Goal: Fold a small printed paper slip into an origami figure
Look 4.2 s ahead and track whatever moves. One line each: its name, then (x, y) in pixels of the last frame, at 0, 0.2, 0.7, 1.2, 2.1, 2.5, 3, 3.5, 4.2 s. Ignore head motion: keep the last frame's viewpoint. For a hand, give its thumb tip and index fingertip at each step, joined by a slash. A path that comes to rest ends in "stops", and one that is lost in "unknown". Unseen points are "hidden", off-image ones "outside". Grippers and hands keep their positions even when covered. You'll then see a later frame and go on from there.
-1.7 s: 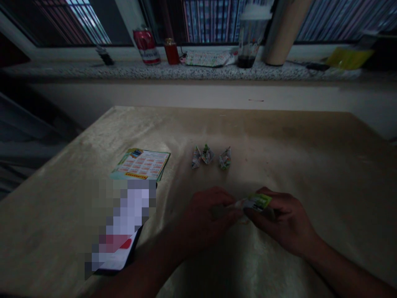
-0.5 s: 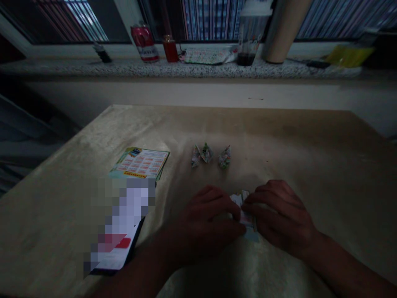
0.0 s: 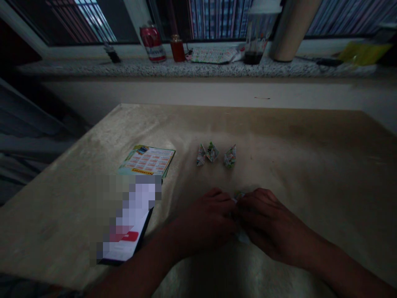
folded printed paper slip: (241, 219) (242, 220) (244, 222) (244, 222) (242, 221) (241, 223) (240, 222) (241, 223) (244, 210)
left hand: (238, 232)/(235, 235) (237, 233)/(241, 235) (237, 233)/(239, 228) (237, 234)/(238, 229) (233, 210)/(236, 207) (233, 210)/(238, 207) (236, 211)/(238, 205) (239, 214)/(240, 205) (243, 210)/(242, 213)
right hand: (246, 227)/(238, 225) (241, 230)/(234, 223) (244, 228)/(231, 216) (249, 230)/(232, 217) (247, 206)/(241, 195) (246, 205)/(241, 198) (248, 205)/(246, 205) (248, 203)/(243, 200) (257, 205)/(256, 214)

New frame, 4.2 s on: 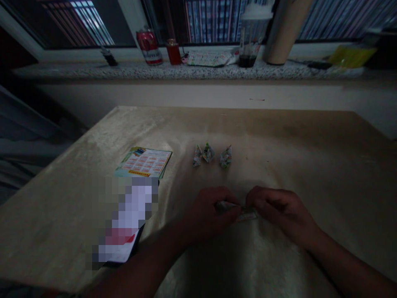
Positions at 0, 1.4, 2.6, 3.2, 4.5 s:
folded printed paper slip: (239, 209) (237, 209) (232, 202) (232, 203) (239, 216)
left hand: (238, 209)/(238, 212) (231, 208)/(232, 195) (221, 204)/(220, 207) (218, 206)/(224, 205) (238, 220)/(233, 227)
right hand: (251, 204)/(250, 213) (246, 211)/(264, 226) (245, 208)/(241, 213) (239, 213)/(236, 213) (247, 221)/(239, 219)

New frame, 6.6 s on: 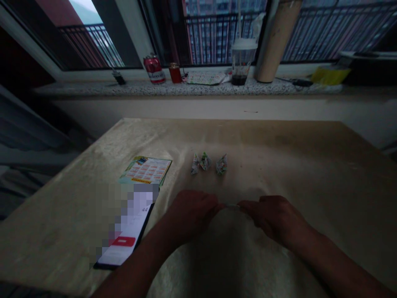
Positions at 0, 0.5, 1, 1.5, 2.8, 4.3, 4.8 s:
folded printed paper slip: (231, 207) (233, 211) (241, 219) (243, 225) (230, 205) (227, 211) (231, 207)
left hand: (221, 205)/(210, 215) (220, 217)/(215, 226) (230, 209)/(232, 218) (233, 216)/(234, 220) (217, 192)/(215, 195) (241, 218)/(236, 225) (237, 206)/(239, 220)
right hand: (250, 211)/(237, 208) (248, 214)/(240, 212) (239, 217)/(241, 229) (236, 218)/(239, 231) (246, 208)/(240, 205) (243, 215)/(243, 219) (248, 208)/(253, 225)

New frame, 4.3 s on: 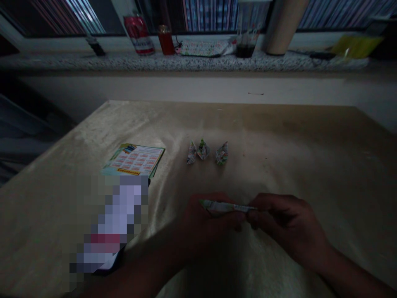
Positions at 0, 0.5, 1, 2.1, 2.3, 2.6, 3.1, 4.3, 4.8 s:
folded printed paper slip: (228, 208) (233, 204) (244, 201) (242, 194) (241, 194) (239, 192) (234, 193) (266, 202) (262, 220)
left hand: (245, 217)/(239, 225) (241, 203)/(242, 219) (226, 208)/(232, 178) (230, 201)/(227, 198) (231, 202)/(226, 197) (226, 193)/(226, 191) (231, 203)/(232, 186) (244, 216)/(250, 194) (257, 242)/(256, 211)
right hand: (247, 213)/(247, 218) (254, 206)/(259, 225) (261, 197)/(267, 218) (254, 198)/(249, 204) (253, 198)/(249, 196) (250, 203)/(248, 191) (251, 200)/(246, 190) (253, 206)/(245, 206) (245, 229)/(246, 213)

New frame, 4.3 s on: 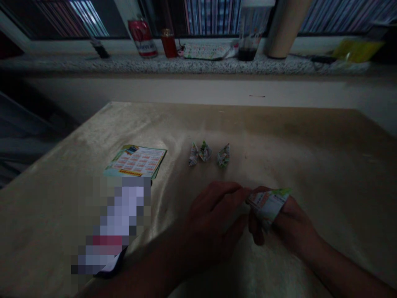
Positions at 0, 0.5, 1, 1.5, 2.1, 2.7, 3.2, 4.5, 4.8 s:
folded printed paper slip: (268, 204) (264, 223) (266, 236) (251, 196) (246, 211) (247, 200) (242, 204) (247, 234) (247, 234)
left hand: (246, 219)/(253, 197) (260, 245)/(258, 214) (257, 245)/(259, 227) (247, 210)/(241, 205) (237, 223)/(241, 221) (238, 212)/(240, 208) (244, 213)/(241, 198) (242, 221)/(244, 223) (240, 220)/(245, 225)
right hand: (255, 208)/(247, 208) (247, 232)/(248, 216) (257, 227)/(255, 225) (261, 219)/(261, 191) (256, 225)/(250, 223) (257, 212)/(258, 212) (252, 211)/(256, 211) (247, 224)/(247, 226) (247, 225)/(244, 225)

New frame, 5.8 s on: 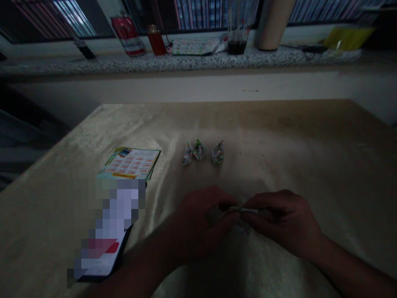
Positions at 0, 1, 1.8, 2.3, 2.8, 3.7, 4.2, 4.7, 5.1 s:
folded printed paper slip: (243, 217) (242, 217) (241, 222) (237, 211) (239, 211) (241, 206) (237, 202) (232, 211) (233, 198)
left hand: (235, 216)/(238, 212) (233, 209)/(236, 213) (237, 215)/(241, 217) (230, 202)/(232, 204) (235, 210)/(234, 214) (239, 214)/(237, 200) (225, 194)/(230, 188) (225, 195)/(233, 190) (228, 217)/(230, 198)
right hand: (241, 213)/(240, 215) (242, 217)/(239, 202) (242, 217)/(236, 214) (243, 217)/(237, 197) (244, 210)/(240, 212) (246, 207)/(246, 198) (259, 197)/(249, 190) (247, 211)/(236, 205) (248, 204)/(239, 202)

